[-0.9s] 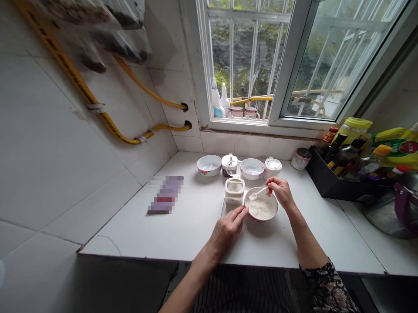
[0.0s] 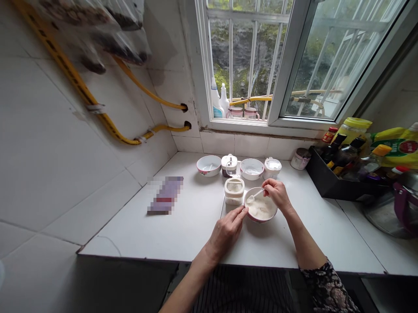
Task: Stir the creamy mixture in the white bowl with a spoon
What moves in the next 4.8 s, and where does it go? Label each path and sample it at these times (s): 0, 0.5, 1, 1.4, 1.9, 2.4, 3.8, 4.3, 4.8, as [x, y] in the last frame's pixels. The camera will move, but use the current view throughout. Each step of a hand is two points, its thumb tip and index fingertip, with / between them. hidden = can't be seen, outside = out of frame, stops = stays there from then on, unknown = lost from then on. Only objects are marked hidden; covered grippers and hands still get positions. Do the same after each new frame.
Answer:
small white plastic spoon: [256, 195] [260, 189] [242, 186] [254, 183] [256, 194] [259, 193] stops
right hand: [267, 188]/[262, 189] [271, 184]/[269, 184] [251, 185]/[248, 187] [267, 179]/[264, 180] [265, 189]/[261, 190] [270, 186]/[267, 186] [267, 184]/[265, 185] [267, 187]/[265, 188] [269, 186]/[267, 186]

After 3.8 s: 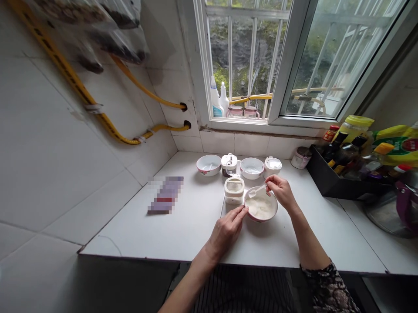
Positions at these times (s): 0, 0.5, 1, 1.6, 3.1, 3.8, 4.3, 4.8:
small white plastic spoon: [259, 190] [258, 194] [260, 193] [243, 183] [258, 192] [241, 188] [262, 192] [259, 195]
right hand: [267, 183]/[265, 184] [267, 186]/[265, 187] [269, 185]/[267, 186] [252, 182]/[248, 184] [269, 185]/[266, 186] [250, 186]/[246, 190] [272, 184]/[268, 186] [269, 187]/[265, 188]

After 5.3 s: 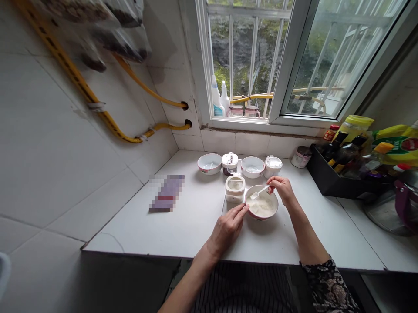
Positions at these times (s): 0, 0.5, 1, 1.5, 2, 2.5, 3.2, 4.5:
small white plastic spoon: [261, 191] [260, 188] [242, 185] [261, 189] [257, 193] [259, 190] [245, 181] [260, 191]
right hand: [270, 184]/[268, 185] [271, 183]/[269, 183] [252, 184]/[247, 186] [271, 182]/[268, 184] [266, 186]/[262, 187] [270, 183]/[268, 184] [255, 181]/[252, 183] [270, 184]/[267, 185]

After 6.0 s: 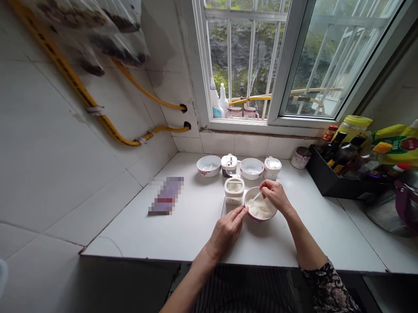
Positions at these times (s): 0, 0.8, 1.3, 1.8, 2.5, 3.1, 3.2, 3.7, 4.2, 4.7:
small white plastic spoon: [256, 197] [259, 193] [248, 180] [259, 190] [257, 193] [257, 183] [253, 181] [253, 180] [256, 195] [256, 194]
right hand: [264, 189]/[261, 192] [270, 186]/[267, 187] [257, 179]/[255, 179] [270, 182]/[267, 183] [267, 186]/[263, 187] [268, 180]/[266, 181] [265, 178]/[263, 179] [265, 178]/[262, 178] [265, 188]/[261, 190] [265, 188]/[261, 190]

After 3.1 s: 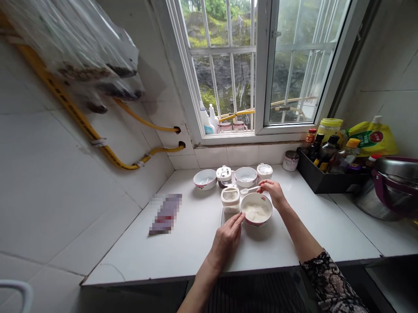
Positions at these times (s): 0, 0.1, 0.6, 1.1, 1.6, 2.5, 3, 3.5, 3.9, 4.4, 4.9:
small white plastic spoon: [251, 189] [248, 187] [247, 186] [252, 200] [252, 199] [244, 187] [252, 191] [253, 200] [254, 198] [243, 186] [250, 188]
right hand: [261, 185]/[259, 186] [257, 183]/[256, 184] [257, 183]/[255, 184] [260, 193]/[256, 195] [259, 192]/[255, 195] [253, 183]/[252, 184] [260, 184]/[257, 186] [260, 190]/[257, 192] [262, 189]/[259, 191] [253, 184]/[252, 184] [260, 183]/[258, 184]

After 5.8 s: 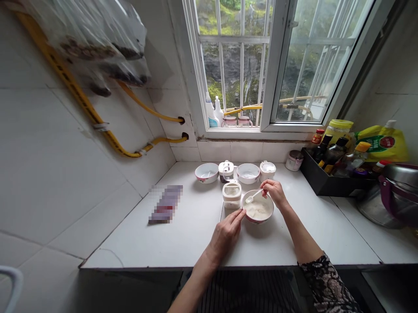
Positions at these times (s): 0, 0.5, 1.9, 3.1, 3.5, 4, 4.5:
small white plastic spoon: [255, 195] [245, 185] [255, 197] [241, 187] [255, 196] [255, 196] [252, 188]
right hand: [265, 188]/[261, 188] [254, 182]/[252, 183] [263, 189]/[259, 191] [250, 186]/[246, 188] [263, 189]/[260, 190] [264, 189]/[260, 190] [263, 184]/[261, 184]

